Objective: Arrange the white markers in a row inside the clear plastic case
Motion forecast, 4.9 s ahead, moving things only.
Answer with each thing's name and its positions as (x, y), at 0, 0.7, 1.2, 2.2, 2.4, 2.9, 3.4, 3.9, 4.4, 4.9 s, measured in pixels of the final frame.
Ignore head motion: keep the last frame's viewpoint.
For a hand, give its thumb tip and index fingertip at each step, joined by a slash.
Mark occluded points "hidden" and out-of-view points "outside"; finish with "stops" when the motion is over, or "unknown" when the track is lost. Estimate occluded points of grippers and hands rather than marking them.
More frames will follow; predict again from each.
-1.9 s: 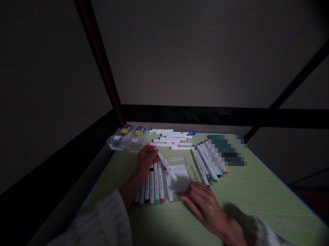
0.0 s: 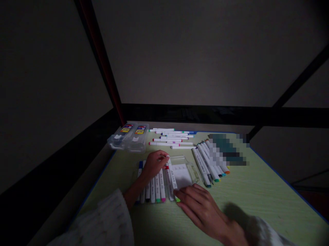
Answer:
left hand: (170, 158)/(169, 158) (166, 162)/(169, 159) (163, 162)/(170, 159) (162, 164)/(171, 161) (162, 164)/(171, 161) (163, 165)/(173, 160) (166, 166)/(174, 164) stops

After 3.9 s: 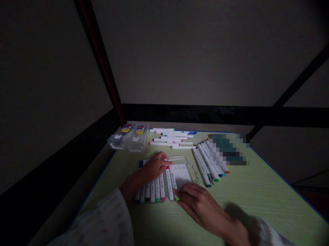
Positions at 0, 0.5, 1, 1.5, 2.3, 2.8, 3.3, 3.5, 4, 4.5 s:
left hand: (166, 165)/(174, 164) (166, 165)/(174, 164) (167, 165)/(175, 164) (164, 165)/(174, 164) (164, 163)/(173, 164) (169, 161)/(174, 162) (172, 152)/(177, 146) (173, 153)/(177, 146) (179, 158)/(181, 150) (178, 157)/(179, 150)

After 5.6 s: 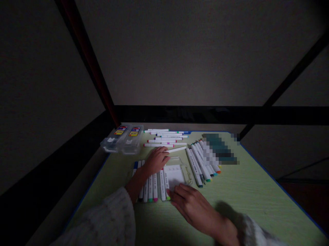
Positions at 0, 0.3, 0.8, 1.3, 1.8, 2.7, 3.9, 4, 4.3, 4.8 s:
all-white marker: (175, 150) (175, 149) (175, 150) (174, 148) (173, 149) (169, 148) (164, 144) (164, 144) (164, 143) (168, 146)
left hand: (169, 158)/(170, 158) (169, 158)/(171, 157) (169, 158)/(171, 157) (169, 159)/(171, 158) (169, 158)/(171, 158) (163, 152)/(169, 152) (156, 148)/(158, 146) (156, 149)/(157, 146) (154, 147)/(155, 145) (156, 149)/(158, 152)
right hand: (173, 202)/(166, 194) (173, 202)/(166, 194) (173, 202)/(166, 195) (173, 202)/(166, 194) (173, 202)/(166, 194) (173, 203)/(166, 194) (171, 205)/(165, 184) (170, 205)/(165, 185) (170, 206)/(165, 188) (169, 205)/(165, 188)

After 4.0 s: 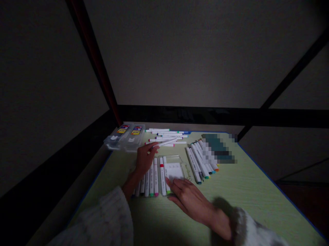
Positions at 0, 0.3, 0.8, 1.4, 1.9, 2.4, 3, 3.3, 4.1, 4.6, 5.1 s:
all-white marker: (165, 142) (165, 142) (168, 144) (173, 148) (180, 155) (185, 162) (184, 157) (183, 159) (179, 164) (175, 167) (172, 170)
left hand: (158, 146)/(159, 144) (156, 145)/(157, 143) (158, 146)/(159, 149) (161, 148)/(163, 153) (167, 153)/(168, 157) (172, 158)/(171, 161) (176, 168)/(172, 169) (178, 173)/(176, 174) (175, 167)/(172, 170) (172, 159)/(172, 154) (174, 163)/(175, 151)
right hand: (170, 199)/(165, 180) (170, 200)/(165, 183) (170, 199)/(165, 184) (169, 199)/(165, 187) (173, 188)/(172, 167) (175, 188)/(177, 165) (176, 187)/(178, 166) (175, 188)/(175, 166) (177, 187)/(172, 169) (174, 191)/(167, 175) (173, 194)/(165, 178)

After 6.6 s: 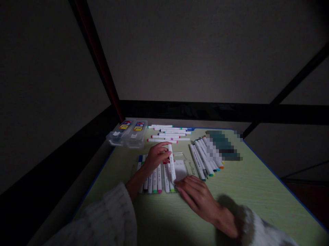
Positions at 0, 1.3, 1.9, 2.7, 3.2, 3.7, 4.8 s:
all-white marker: (172, 163) (174, 169) (174, 170) (173, 172) stops
left hand: (174, 153)/(172, 144) (175, 157)/(173, 149) (176, 158)/(173, 152) (169, 160)/(171, 156) stops
right hand: (180, 191)/(173, 187) (179, 192)/(180, 194) (178, 194)/(176, 191) stops

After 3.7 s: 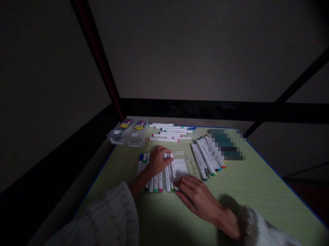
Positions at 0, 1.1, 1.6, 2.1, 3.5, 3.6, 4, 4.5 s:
left hand: (170, 159)/(172, 155) (171, 160)/(173, 156) (172, 160)/(173, 156) (171, 160)/(173, 156) (172, 162)/(173, 155) (172, 162)/(173, 155) (173, 162)/(173, 155) (176, 167)/(173, 156)

